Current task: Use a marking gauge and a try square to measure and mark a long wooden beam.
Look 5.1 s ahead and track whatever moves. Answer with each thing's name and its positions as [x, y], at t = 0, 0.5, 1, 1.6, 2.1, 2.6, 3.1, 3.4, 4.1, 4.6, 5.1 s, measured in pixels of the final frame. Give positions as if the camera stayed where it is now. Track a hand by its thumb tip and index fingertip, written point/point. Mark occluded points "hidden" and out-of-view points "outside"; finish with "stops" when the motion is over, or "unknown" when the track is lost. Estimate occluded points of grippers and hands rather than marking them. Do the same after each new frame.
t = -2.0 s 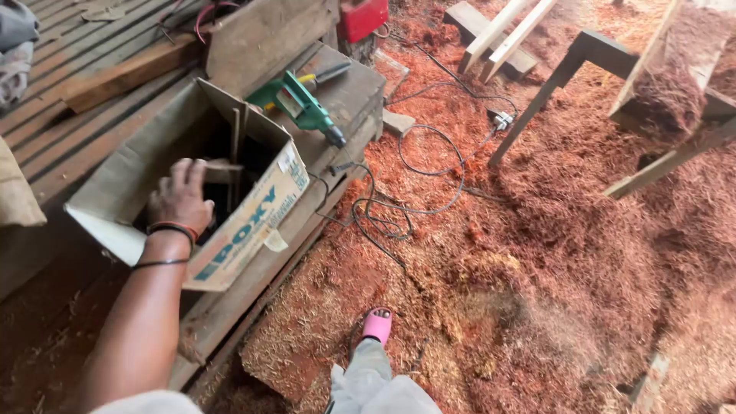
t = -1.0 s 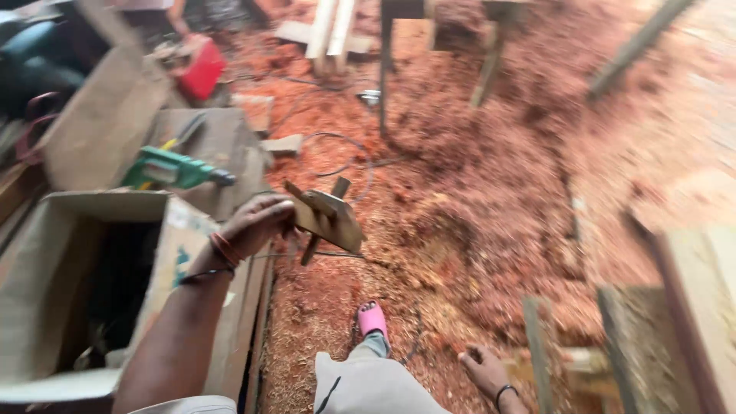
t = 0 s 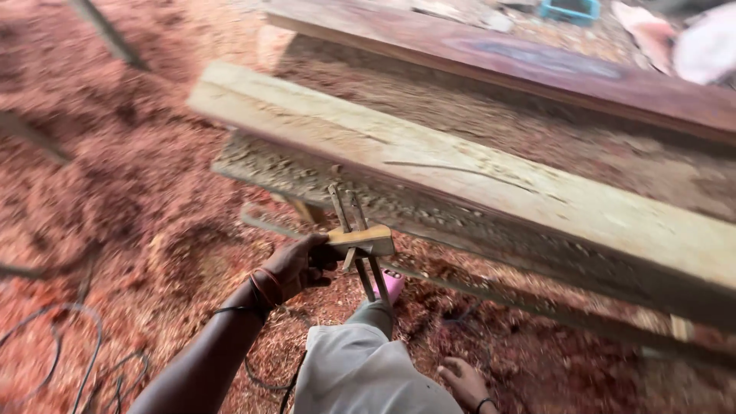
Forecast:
wooden marking gauge: [360, 241] [546, 347] outside outside outside outside outside outside outside outside outside
long pale wooden beam: [495, 184] [495, 184] [495, 184] [495, 184] [495, 184] [495, 184] outside outside outside outside outside
left hand: [323, 234]/[339, 249] [514, 321]/[511, 332] outside outside outside outside outside outside outside outside outside
right hand: [439, 366]/[446, 360] outside/[582, 372] outside outside outside outside outside outside outside outside outside

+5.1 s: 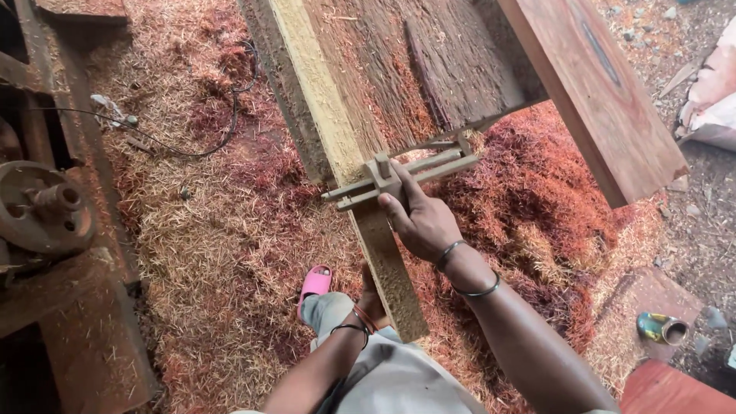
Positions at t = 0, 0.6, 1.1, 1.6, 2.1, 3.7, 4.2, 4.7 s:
wooden marking gauge: [389, 182] [394, 181] [432, 247] [403, 161] [457, 301] [414, 63] hidden hidden
long pale wooden beam: [328, 115] [341, 126] [361, 136] [365, 147] [371, 165] outside stops
left hand: [361, 266]/[406, 272] [367, 261]/[392, 259] [393, 268]/[373, 229] [396, 277]/[374, 237] [403, 284]/[374, 230] unknown
right hand: [384, 198]/[398, 158] [382, 201]/[402, 166] [414, 279]/[437, 226] [386, 196]/[411, 144] [444, 341]/[467, 287] [462, 45]/[455, 58] unknown

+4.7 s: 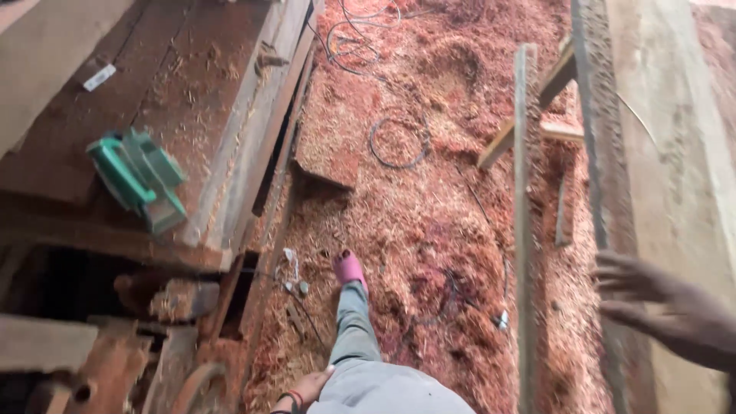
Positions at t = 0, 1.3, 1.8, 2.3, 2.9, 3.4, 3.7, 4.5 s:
metal try square: hidden hidden hidden outside [500, 254] [444, 325] outside outside
left hand: [335, 362]/[334, 379] [319, 109]/[296, 96] [318, 116]/[299, 100] [310, 110]/[292, 88] [339, 129]/[334, 110] [414, 268]/[429, 259] [410, 396]/[421, 388] outside
right hand: [670, 212]/[622, 208] outside [340, 22]/[341, 25] outside [495, 240]/[483, 246] [452, 322]/[445, 316] outside unknown

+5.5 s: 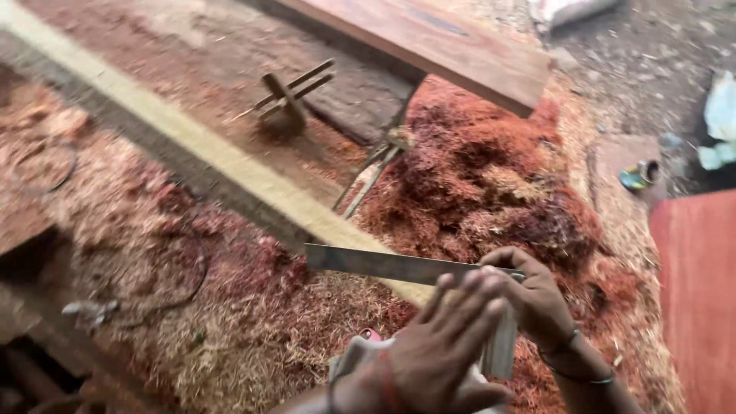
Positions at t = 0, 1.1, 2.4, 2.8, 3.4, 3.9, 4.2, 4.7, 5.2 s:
metal try square: [425, 271] [487, 111] [453, 122] [451, 121] stops
long pale wooden beam: [207, 161] [279, 164] [338, 180] stops
left hand: [495, 388]/[472, 288] [423, 225]/[378, 224] [390, 194]/[369, 211] [390, 193]/[368, 209] [392, 192]/[368, 208] stops
right hand: [496, 272]/[490, 268] [534, 59]/[529, 64] [451, 62]/[454, 67] [448, 60]/[451, 65] [449, 59]/[451, 63] [445, 61]/[448, 67] [442, 59]/[445, 67] [446, 57]/[446, 66] [444, 57]/[440, 69]

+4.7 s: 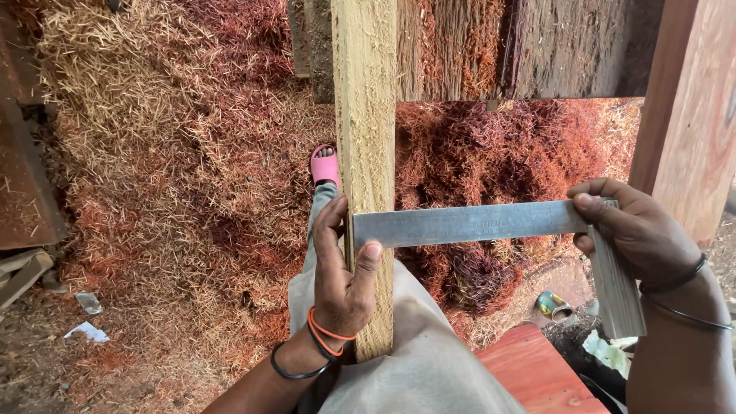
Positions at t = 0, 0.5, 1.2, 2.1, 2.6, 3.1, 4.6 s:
metal try square: [497, 221] [493, 222] [483, 223] [491, 218] [484, 216] [470, 225] hidden
long pale wooden beam: [366, 144] [366, 144] [374, 145] [367, 148] [366, 148] [373, 147] [376, 47]
left hand: [372, 244]/[340, 201] [373, 244]/[338, 201] [377, 242]/[346, 203] [373, 241]/[341, 201] [372, 239]/[342, 201] [377, 239]/[348, 202] [383, 227]/[348, 192]
right hand: [587, 198]/[574, 196] [586, 199]/[568, 191] [589, 201]/[572, 190] [587, 193]/[573, 184] [586, 191]/[572, 183] [589, 197]/[572, 189] [647, 8]/[675, 5]

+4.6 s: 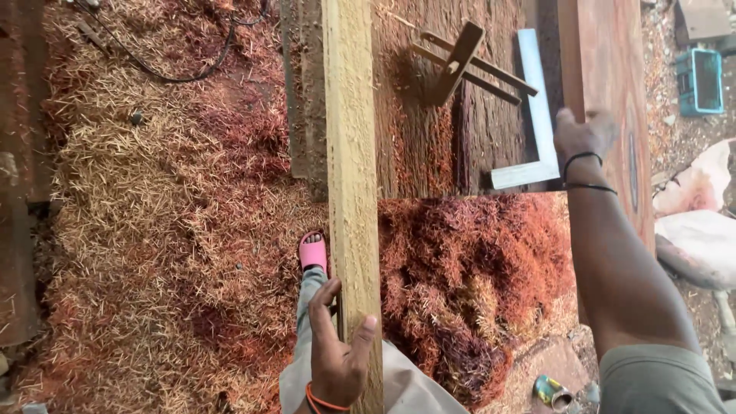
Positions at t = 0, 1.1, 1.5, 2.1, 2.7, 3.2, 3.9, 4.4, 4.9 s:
wooden marking gauge: [458, 64] outside [397, 23] [374, 48] [406, 24] [531, 63] [409, 100] [405, 121] [407, 105]
long pale wooden beam: [353, 161] [357, 136] [361, 159] [361, 164] [360, 161] [358, 160] [360, 168] [361, 158] [362, 143]
left hand: [366, 314]/[333, 281] [363, 309]/[332, 274] [366, 312]/[338, 279] [367, 311]/[339, 277] [367, 310]/[338, 276] [367, 310]/[336, 276] [375, 298]/[343, 266] [376, 290]/[343, 258] [379, 288]/[349, 259]
right hand: [566, 113]/[586, 111] outside [463, 20]/[412, 40] [441, 47]/[389, 76] [481, 39]/[415, 46] [507, 134]/[516, 68] [376, 127]/[423, 84] [369, 148]/[424, 93] [370, 131]/[426, 75]

